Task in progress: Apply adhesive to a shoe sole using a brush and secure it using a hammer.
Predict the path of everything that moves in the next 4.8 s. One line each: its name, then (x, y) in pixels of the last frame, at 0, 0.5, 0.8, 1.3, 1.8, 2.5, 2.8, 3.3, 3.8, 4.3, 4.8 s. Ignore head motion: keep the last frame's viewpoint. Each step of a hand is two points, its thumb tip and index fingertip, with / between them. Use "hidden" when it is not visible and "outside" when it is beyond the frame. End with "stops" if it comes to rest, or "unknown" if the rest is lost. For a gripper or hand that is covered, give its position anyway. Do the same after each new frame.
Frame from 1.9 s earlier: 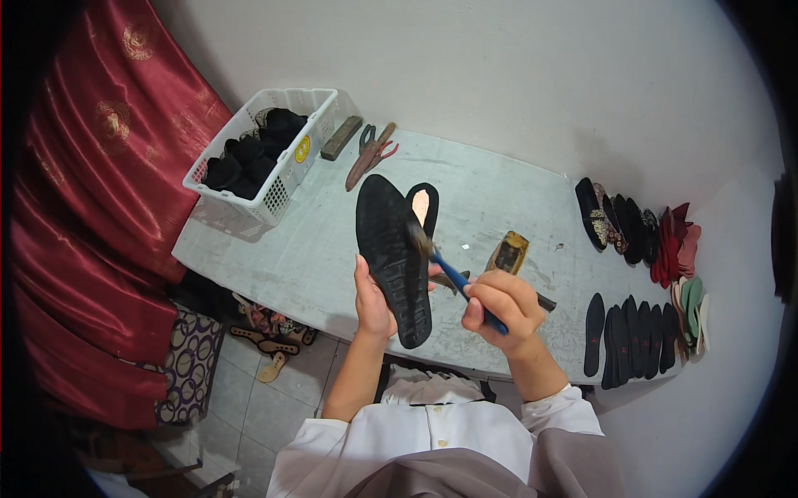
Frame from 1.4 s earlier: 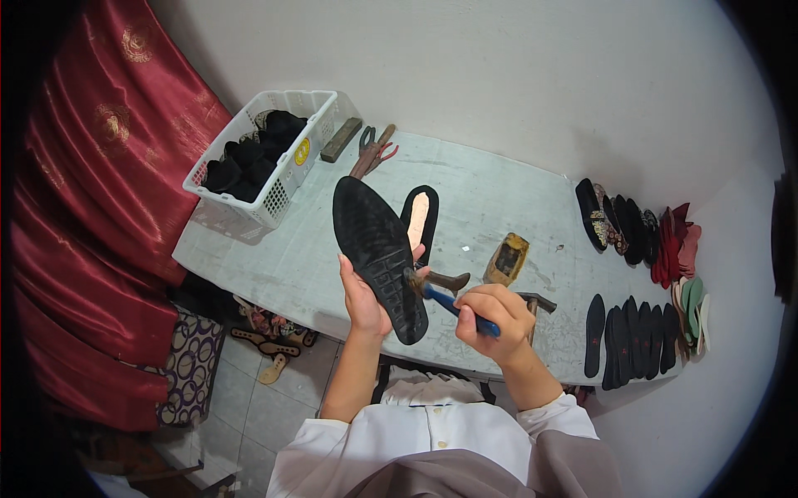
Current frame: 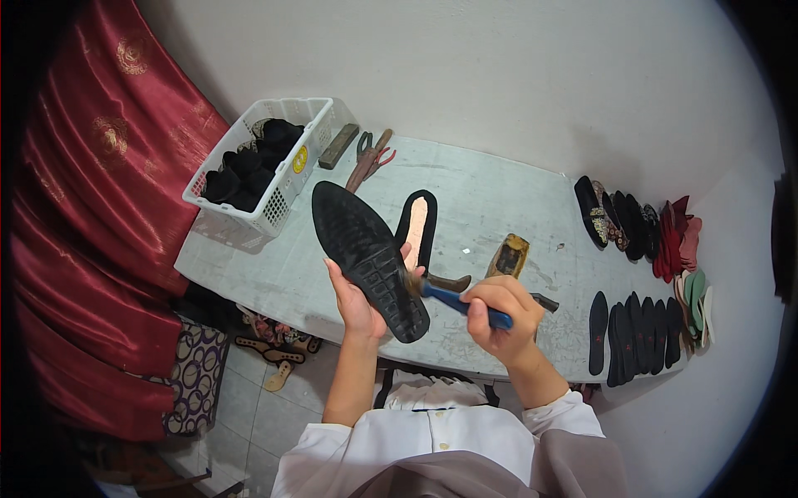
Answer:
black rubber shoe sole: (370, 260) (354, 260) (348, 259) (355, 262) (370, 256) (349, 247) (345, 244) (336, 245) (332, 244) (333, 250) (391, 245)
blue-handled glue brush: (454, 300) (443, 304) (440, 320) (446, 324) (472, 304) (456, 320) (452, 310) (453, 315) (440, 332) (448, 336) (445, 287)
left hand: (325, 261)/(379, 236) (308, 259)/(353, 227) (301, 261)/(347, 227) (311, 256)/(345, 224) (329, 257)/(378, 224) (310, 261)/(362, 217) (304, 264)/(355, 214) (294, 259)/(337, 208) (290, 262)/(327, 210) (291, 266)/(326, 216) (355, 258)/(416, 241)
right hand: (462, 302)/(467, 299) (456, 312)/(459, 307) (455, 322)/(456, 319) (463, 322)/(462, 323) (504, 309)/(500, 308) (472, 321)/(471, 320) (467, 318)/(466, 315) (467, 325)/(467, 323) (455, 340)/(455, 338) (467, 345)/(466, 340) (465, 299)/(466, 294)

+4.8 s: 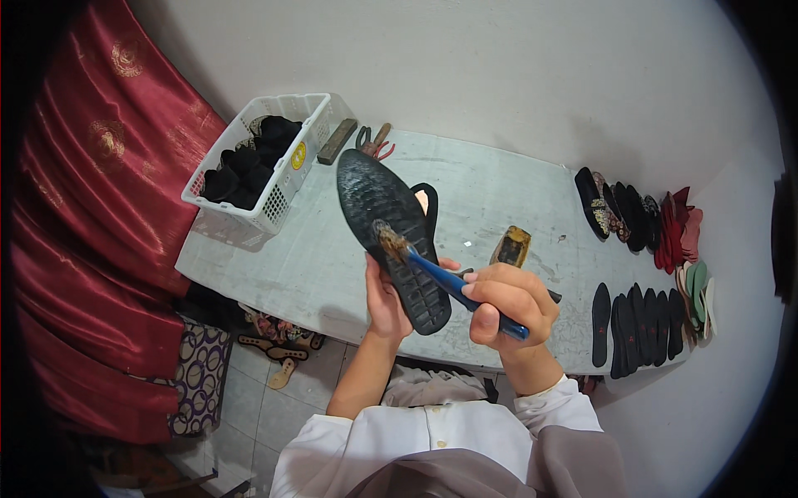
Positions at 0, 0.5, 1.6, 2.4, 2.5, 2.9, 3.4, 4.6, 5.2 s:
black rubber shoe sole: (393, 240) (407, 238) (406, 245) (407, 247) (402, 246) (402, 243) (392, 239) (375, 231) (388, 236)
blue-handled glue brush: (449, 281) (448, 264) (460, 276) (444, 306) (445, 309) (434, 290) (431, 286) (437, 307) (456, 320)
left hand: (357, 255)/(417, 236) (367, 255)/(434, 247) (367, 259)/(439, 252) (370, 264)/(440, 259) (369, 263)/(438, 259) (356, 259)/(406, 244) (350, 250)/(402, 234) (338, 236)/(390, 202) (342, 240)/(398, 202)
right hand: (469, 294)/(470, 289) (466, 287)/(467, 278) (453, 334)/(468, 309) (464, 332)/(463, 325) (470, 323)/(469, 317) (453, 304)/(456, 297) (442, 292)/(443, 285) (452, 314)/(454, 307) (475, 333)/(476, 327)

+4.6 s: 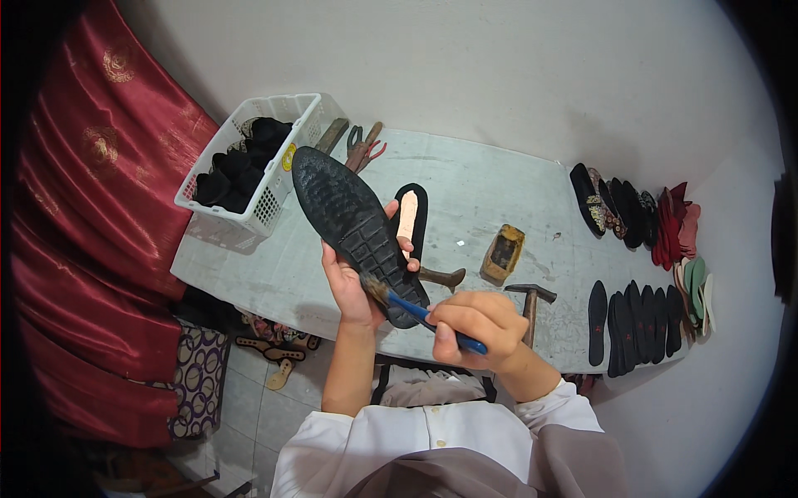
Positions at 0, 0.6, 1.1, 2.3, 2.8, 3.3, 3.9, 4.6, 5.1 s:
black rubber shoe sole: (360, 234) (373, 240) (370, 235) (347, 249) (384, 253) (389, 255) (383, 255) (383, 253) (402, 250)
blue-handled glue brush: (420, 314) (443, 326) (466, 336) (445, 337) (461, 306) (466, 273) (419, 306) (412, 301) (434, 277)
left hand: (323, 240)/(375, 205) (327, 244)/(383, 204) (325, 246)/(388, 202) (307, 252)/(350, 209) (338, 256)/(401, 223) (346, 260)/(413, 230) (338, 272)/(403, 228) (341, 268)/(403, 227) (358, 255)/(416, 225)
right hand: (436, 320)/(437, 313) (461, 339)/(462, 333) (485, 335)/(484, 328) (462, 341)/(458, 339) (471, 324)/(478, 314) (468, 306)/(479, 294) (444, 332)/(444, 326) (442, 328)/(440, 321) (462, 300)/(463, 294)

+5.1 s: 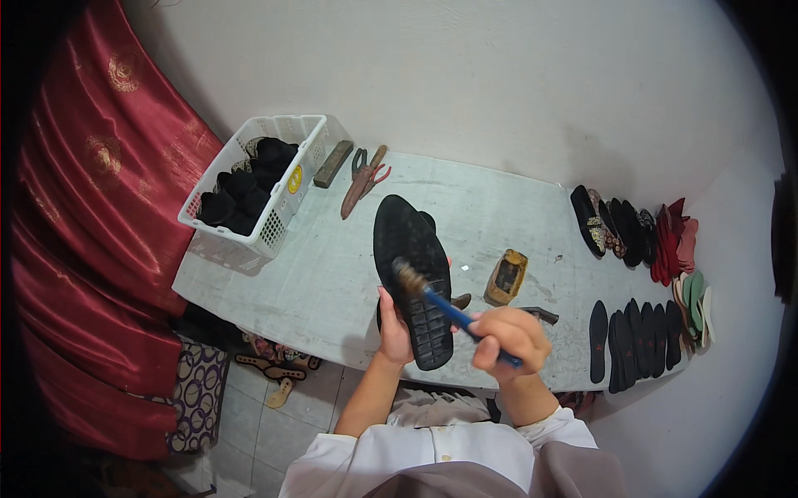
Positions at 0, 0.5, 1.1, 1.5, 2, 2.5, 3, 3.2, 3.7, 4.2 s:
black rubber shoe sole: (414, 280) (410, 267) (400, 267) (385, 261) (359, 272) (357, 255) (397, 230) (415, 254) (407, 283) (415, 282)
blue-handled glue brush: (455, 314) (454, 328) (451, 321) (458, 348) (527, 280) (512, 293) stops
left hand: (371, 286)/(426, 256) (369, 268)/(427, 241) (360, 267)/(416, 241) (349, 259)/(401, 233) (317, 268)/(358, 235) (319, 244)/(340, 231) (379, 227)/(376, 199) (385, 261)/(388, 234) (385, 292)/(392, 291) (389, 301)/(400, 297)
right hand: (477, 331)/(478, 326) (472, 351)/(472, 344) (469, 336)/(468, 333) (475, 359)/(472, 357) (538, 278)/(540, 278) (508, 298)/(515, 288) (442, 280)/(393, 308) (434, 267)/(391, 288) (426, 266)/(419, 263) (428, 279)/(440, 262)

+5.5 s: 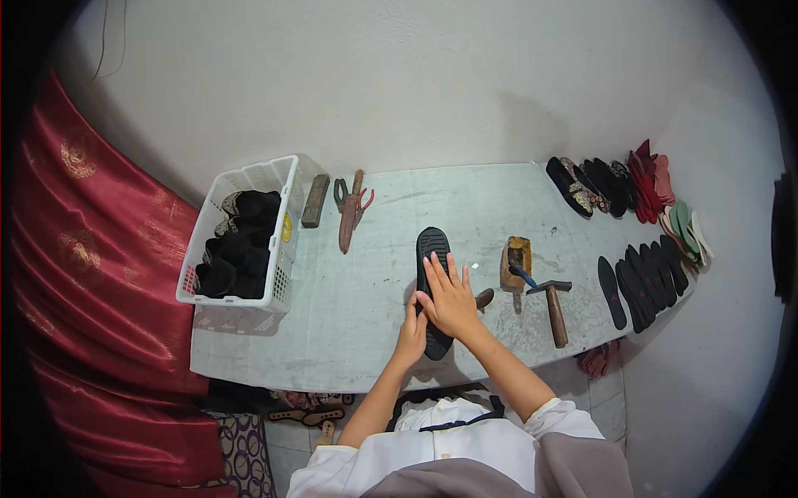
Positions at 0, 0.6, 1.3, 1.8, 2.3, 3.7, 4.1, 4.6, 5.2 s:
wooden-handled hammer: (554, 310) (554, 310) (551, 306) (578, 292) (470, 255) (467, 249) (465, 265) (471, 273) (464, 282)
left hand: (423, 313)/(414, 294) (425, 309)/(413, 289) (454, 278)/(426, 241) (456, 328)/(414, 289) (459, 332)/(424, 296) (459, 333)/(434, 295) stops
right hand: (419, 295)/(428, 261) (415, 286)/(423, 252) (550, 326)/(568, 312) (570, 309)/(580, 306) (475, 277)/(486, 256) (462, 272)/(477, 258) (465, 286)/(478, 273) (457, 290)/(471, 276) (463, 298)/(475, 285)

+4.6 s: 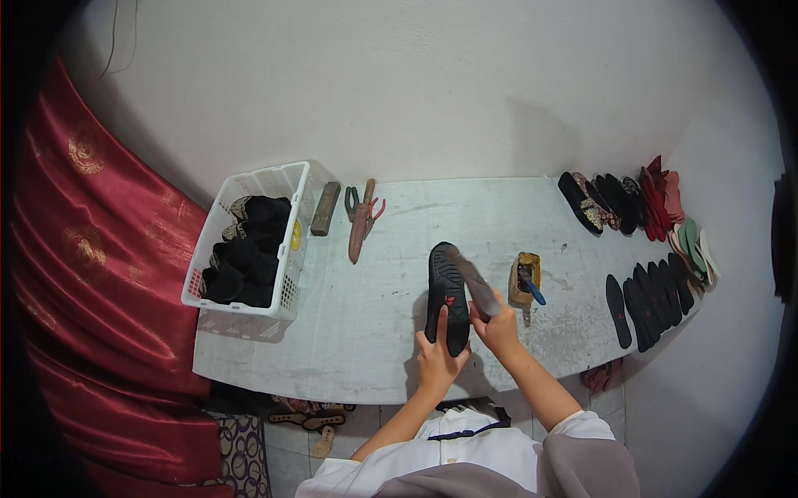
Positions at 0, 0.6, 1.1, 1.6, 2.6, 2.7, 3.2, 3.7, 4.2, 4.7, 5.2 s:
wooden-handled hammer: (480, 291) (472, 300) (495, 299) (491, 298) (474, 306) (480, 310) (479, 318) (478, 314) (464, 318) (481, 336) (485, 353)
left hand: (464, 348)/(441, 310) (466, 347)/(442, 308) (468, 347)/(443, 309) (466, 347)/(442, 309) (462, 353)/(436, 324) (462, 354)/(436, 324) (467, 353)/(439, 324) (446, 333)/(432, 318) (449, 335)/(438, 325) (447, 335)/(437, 327) (442, 330)/(436, 329)
right hand: (465, 307)/(480, 294) (471, 316)/(484, 303) (477, 317)/(489, 306) (490, 326)/(494, 313) (478, 339)/(481, 321) (485, 338)/(487, 322) (490, 343)/(491, 325) (489, 342)/(491, 323) (481, 352)/(481, 333) (490, 365)/(493, 351) (496, 379)/(499, 366)

